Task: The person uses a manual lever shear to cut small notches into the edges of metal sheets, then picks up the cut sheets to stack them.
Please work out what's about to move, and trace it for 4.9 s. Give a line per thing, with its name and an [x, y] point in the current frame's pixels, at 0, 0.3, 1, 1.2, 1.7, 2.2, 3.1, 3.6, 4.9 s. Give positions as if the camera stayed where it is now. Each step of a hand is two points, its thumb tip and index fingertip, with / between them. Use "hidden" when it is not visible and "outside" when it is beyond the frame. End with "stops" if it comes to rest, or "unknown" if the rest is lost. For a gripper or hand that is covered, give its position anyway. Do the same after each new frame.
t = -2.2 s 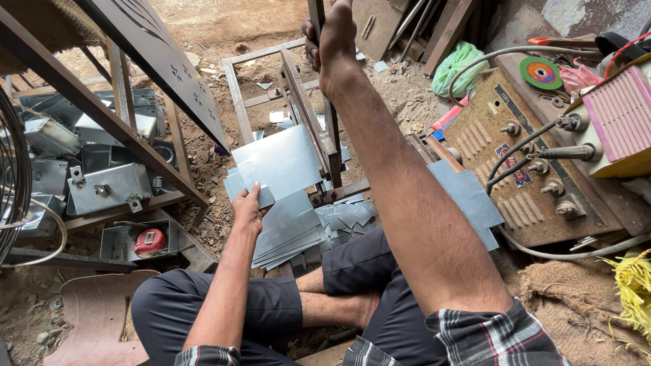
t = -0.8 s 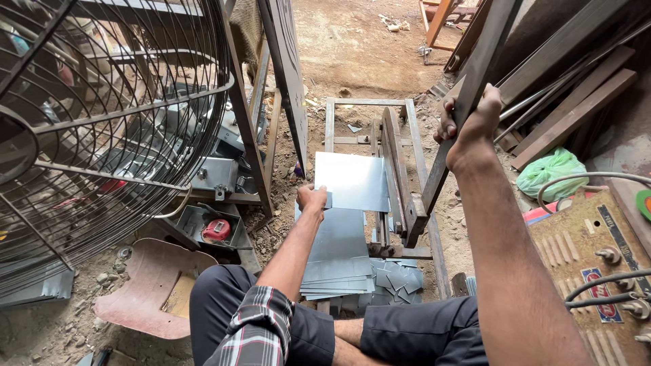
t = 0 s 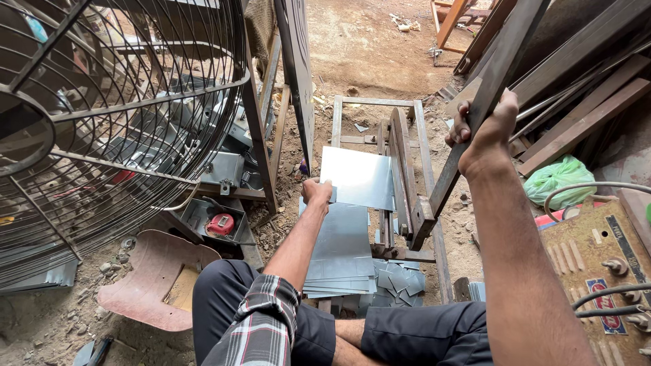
long steel shear lever: [480, 112] [478, 108] [467, 334] [489, 324] [489, 106] [493, 105] [492, 111] [492, 110] [454, 311]
notched galvanized metal sheet: [356, 179] [355, 179] [361, 174] [356, 177] [378, 200] [415, 190] [413, 182] [415, 183] [421, 185]
left hand: [328, 187]/[328, 184] [328, 187]/[327, 183] [332, 183]/[326, 182] [332, 181]/[325, 180] [354, 208]/[350, 207] [381, 194]/[375, 195] [380, 191]/[376, 191] [381, 190]/[377, 190] [384, 184]/[375, 188]
right hand: [508, 91]/[469, 107] [506, 90]/[470, 105] [520, 322]/[482, 357] [527, 288]/[487, 324] [516, 89]/[483, 109] [533, 86]/[485, 110] [540, 88]/[485, 112] [541, 87]/[486, 113] [521, 319]/[479, 337]

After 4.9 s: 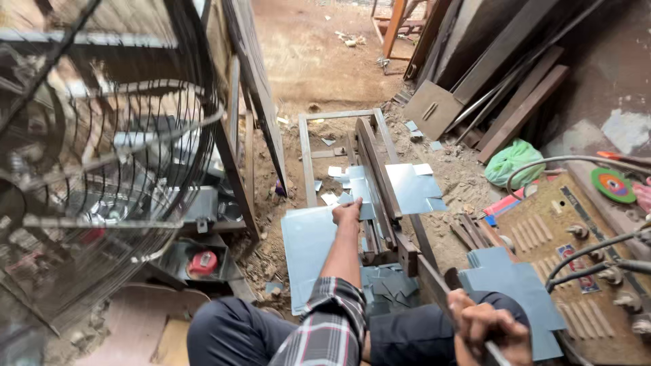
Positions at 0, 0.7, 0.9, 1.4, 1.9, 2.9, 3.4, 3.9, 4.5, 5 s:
long steel shear lever: [453, 310] [453, 93] [432, 172] stops
notched galvanized metal sheet: [397, 190] [379, 198] [356, 216] [348, 247] [358, 252] [335, 271] [327, 259] [332, 256] [346, 255] [334, 263]
left hand: [362, 194]/[354, 199] [356, 205]/[351, 210] [328, 220]/[324, 225] [312, 260]/[310, 262] [330, 274]/[327, 262] [292, 292]/[291, 278] [288, 284]/[294, 280] [277, 286]/[286, 280] [294, 285]/[299, 274] [295, 286]/[293, 277]
right hand: [515, 306]/[480, 331] [464, 102]/[446, 109] [467, 193]/[446, 190] [401, 267]/[398, 265] [398, 275]/[400, 274] [380, 287]/[378, 291] [366, 284]/[370, 289] [395, 277]/[383, 285] [394, 278]/[384, 280] [376, 288]/[372, 291]

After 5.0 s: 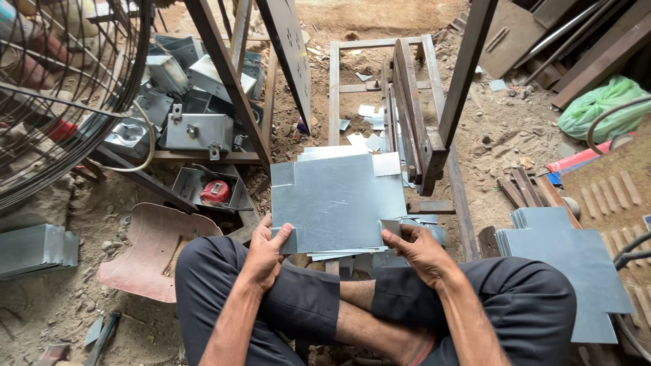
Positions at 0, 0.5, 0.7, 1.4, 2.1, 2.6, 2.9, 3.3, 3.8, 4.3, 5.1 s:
right hand: [383, 233]/[380, 237] [403, 219]/[392, 225] [414, 233]/[399, 232] [398, 226]/[391, 226] [392, 222]/[391, 226] [400, 237]/[380, 236] [401, 231]/[392, 235] [395, 230]/[401, 238] [401, 236]/[382, 231] [393, 227]/[396, 234] [394, 224]/[394, 229]

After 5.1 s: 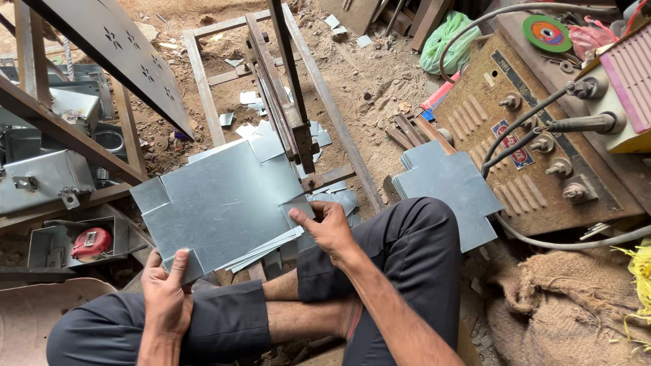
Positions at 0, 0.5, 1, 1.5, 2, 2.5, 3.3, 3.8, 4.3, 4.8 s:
notched galvanized metal sheet: [220, 205] [208, 202] [209, 200] [204, 201] [214, 218] [208, 245] [203, 194] [208, 206] stops
left hand: [178, 253]/[177, 243] [169, 257]/[168, 243] [169, 253]/[168, 242] [170, 252]/[165, 242] [166, 265]/[164, 250] [141, 284]/[140, 275] [129, 246]/[178, 230] [198, 241]/[205, 234] [196, 242]/[202, 237] [195, 241]/[200, 238]
right hand: [291, 215]/[294, 219] [290, 211]/[286, 224] [294, 201]/[291, 215] [311, 194]/[305, 200] [338, 174]/[306, 185] [300, 214]/[288, 211] [288, 217]/[278, 220] [271, 229]/[278, 227] [267, 226]/[273, 225] [277, 214]/[276, 223]

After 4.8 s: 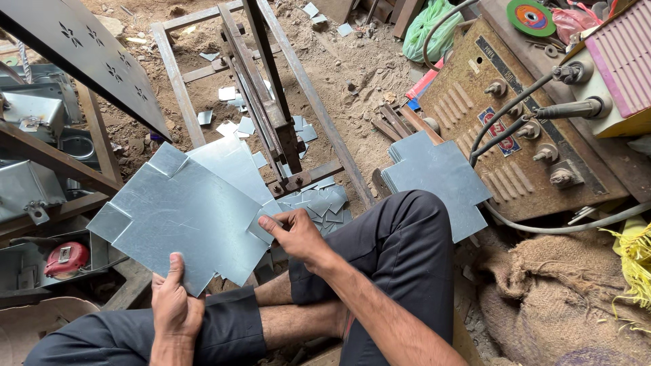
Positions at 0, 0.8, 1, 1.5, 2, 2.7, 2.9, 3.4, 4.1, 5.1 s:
notched galvanized metal sheet: [183, 220] [185, 219] [182, 220] [185, 218] [182, 218] [226, 283] [242, 291] [250, 299] [232, 269] [242, 227]
left hand: [172, 256]/[178, 251] [172, 259]/[177, 252] [171, 256]/[175, 250] [170, 257]/[176, 254] [170, 255]/[177, 250] [189, 317]/[198, 299] [201, 322]/[211, 304] [194, 308]/[223, 307] [203, 308]/[196, 286] [231, 257]/[223, 253]
right hand: [258, 221]/[258, 230] [263, 215]/[257, 229] [258, 215]/[271, 237] [265, 212]/[261, 232] [266, 212]/[267, 235] [310, 181]/[278, 200] [294, 195]/[272, 210] [281, 226]/[279, 227] [283, 216]/[291, 227] [290, 197]/[287, 201]

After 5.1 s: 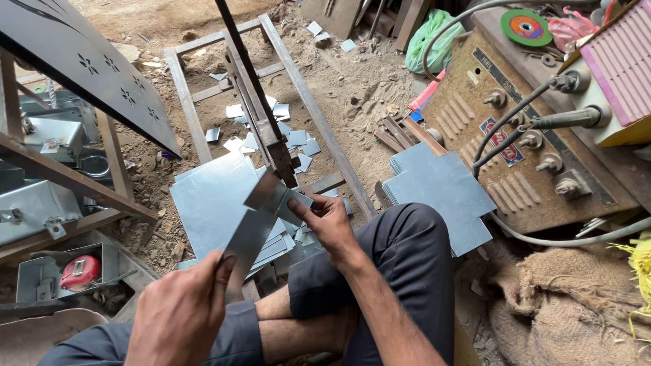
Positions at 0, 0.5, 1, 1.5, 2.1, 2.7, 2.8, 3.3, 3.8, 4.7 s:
notched galvanized metal sheet: [244, 236] [242, 242] [217, 272] [217, 266] [244, 242] [207, 255] [212, 256] [236, 251] [267, 235] [226, 260]
left hand: [232, 263]/[225, 261] [203, 276]/[202, 261] [135, 267]/[151, 271] [181, 284]/[184, 276] [219, 284]/[212, 267] [156, 270]/[152, 283] [154, 263]/[157, 284] [194, 257]/[195, 263] [255, 274]/[249, 261] [194, 281]/[188, 280]
right hand: [290, 207]/[289, 210] [290, 209]/[290, 218] [298, 232]/[308, 249] [280, 217]/[280, 225] [289, 205]/[289, 212] [290, 217]/[290, 225] [292, 220]/[296, 231] [288, 210]/[287, 211] [295, 197]/[298, 202] [278, 220]/[284, 231]

